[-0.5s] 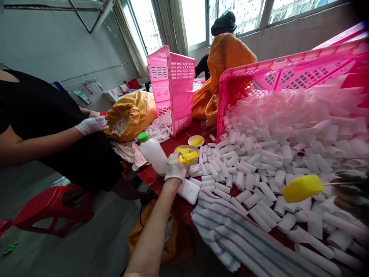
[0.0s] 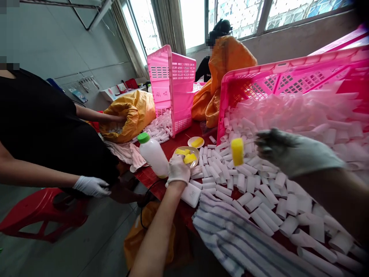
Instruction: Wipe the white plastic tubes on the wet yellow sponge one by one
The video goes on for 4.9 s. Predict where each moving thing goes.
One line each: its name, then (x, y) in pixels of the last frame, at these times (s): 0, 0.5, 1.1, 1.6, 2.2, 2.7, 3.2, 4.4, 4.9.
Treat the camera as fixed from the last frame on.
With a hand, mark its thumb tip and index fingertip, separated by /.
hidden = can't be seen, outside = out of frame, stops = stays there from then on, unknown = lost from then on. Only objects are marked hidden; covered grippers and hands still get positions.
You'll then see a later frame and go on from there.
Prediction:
yellow sponge: hidden (176, 183) (175, 186) (239, 194) outside outside outside outside outside
thin metal pick: hidden hidden (192, 169) (309, 191) hidden hidden hidden hidden hidden
left hand: (188, 161)/(186, 156) (173, 188)/(171, 181) (171, 193)/(167, 185) (231, 197)/(228, 186) outside outside outside outside outside

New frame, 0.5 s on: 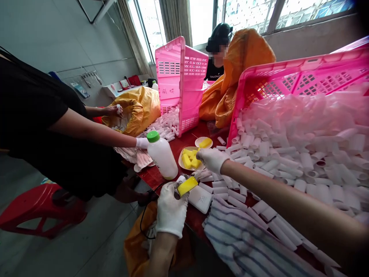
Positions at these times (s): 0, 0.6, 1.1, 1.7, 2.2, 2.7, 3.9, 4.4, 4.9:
yellow sponge: (187, 185) (185, 189) (262, 203) outside outside outside outside stops
thin metal pick: hidden (203, 171) (367, 207) hidden hidden hidden hidden hidden hidden
left hand: (183, 191)/(180, 183) (181, 196)/(177, 188) (252, 205)/(247, 192) outside outside outside outside outside outside
right hand: (198, 159)/(198, 162) (206, 168)/(208, 176) outside unknown

